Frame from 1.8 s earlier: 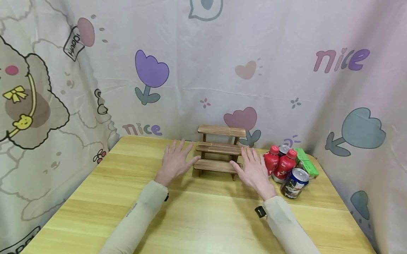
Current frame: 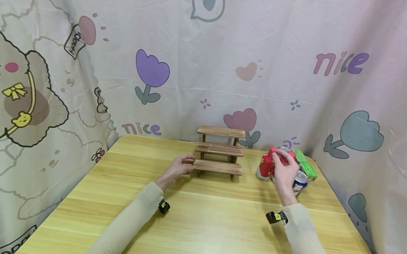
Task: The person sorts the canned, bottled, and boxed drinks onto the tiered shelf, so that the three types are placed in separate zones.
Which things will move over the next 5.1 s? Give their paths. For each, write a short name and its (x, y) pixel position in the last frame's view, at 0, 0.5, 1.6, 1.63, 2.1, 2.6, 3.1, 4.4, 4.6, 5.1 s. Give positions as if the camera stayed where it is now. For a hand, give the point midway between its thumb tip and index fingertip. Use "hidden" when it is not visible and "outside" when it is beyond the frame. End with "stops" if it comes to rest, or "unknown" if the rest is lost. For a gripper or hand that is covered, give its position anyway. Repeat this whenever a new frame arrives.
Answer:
red plastic drink bottle: (267, 164) (268, 164) (261, 165) (261, 166) (260, 165) (259, 163) (257, 155) (242, 137) (238, 132) (229, 122)
right hand: (273, 151) (275, 150) (263, 152) (262, 152) (261, 153) (261, 150) (259, 139) (241, 118) (236, 114) (227, 104)

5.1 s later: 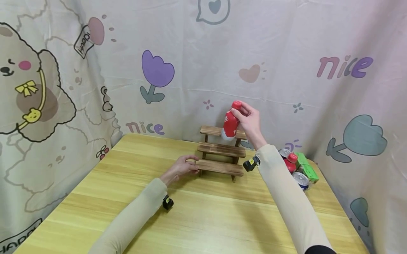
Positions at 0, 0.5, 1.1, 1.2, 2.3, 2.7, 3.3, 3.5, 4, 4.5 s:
red plastic drink bottle: (231, 121) (225, 119) (219, 117) (218, 117) (215, 115) stops
right hand: (229, 105) (223, 102) (215, 100) (213, 100) (211, 105) (213, 106) (212, 106) (213, 107) (218, 115) (225, 127)

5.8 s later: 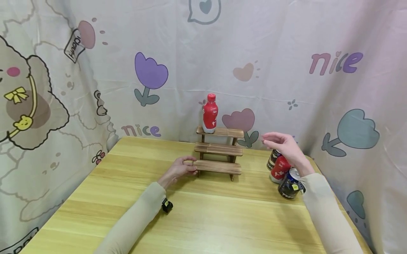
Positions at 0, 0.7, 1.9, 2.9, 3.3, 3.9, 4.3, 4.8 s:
red plastic drink bottle: (280, 169) (280, 169) (280, 166) (274, 165) (275, 156) (271, 145) (260, 138) (248, 133)
right hand: (261, 140) (283, 145) (282, 162) (275, 163) (276, 151) (276, 136) (263, 131) (250, 124)

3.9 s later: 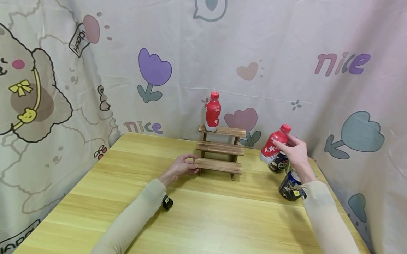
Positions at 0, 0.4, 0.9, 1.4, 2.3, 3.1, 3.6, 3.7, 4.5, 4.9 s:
red plastic drink bottle: (274, 145) (262, 138) (251, 133) (245, 124) (240, 114) (235, 115) stops
right hand: (279, 136) (266, 131) (253, 124) (246, 115) (239, 105) (233, 107) (233, 106) (232, 106) (233, 107) (237, 113)

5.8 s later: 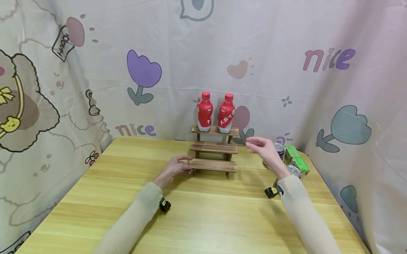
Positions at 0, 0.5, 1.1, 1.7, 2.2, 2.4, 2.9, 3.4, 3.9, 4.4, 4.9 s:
blue and black Pepsi can: (292, 173) (292, 173) (292, 173) (278, 178) (274, 178) (269, 180) (265, 182) (267, 182) (267, 182) (262, 177) (249, 171)
right hand: (244, 142) (259, 154) (284, 163) (283, 166) (282, 171) (278, 172) (276, 173) (278, 177) (276, 177) (272, 170) (261, 162)

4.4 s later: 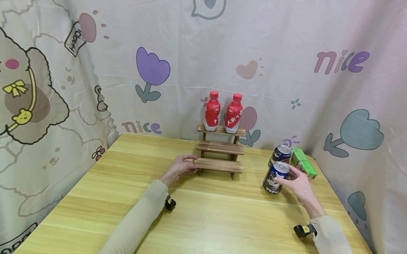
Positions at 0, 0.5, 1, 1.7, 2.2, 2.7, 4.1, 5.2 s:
blue and black Pepsi can: (276, 178) (266, 171) (257, 164) (241, 155) (232, 148) (225, 144) (212, 135) (211, 136)
right hand: (278, 172) (267, 164) (258, 158) (240, 148) (230, 141) (221, 136) (208, 129) (210, 131)

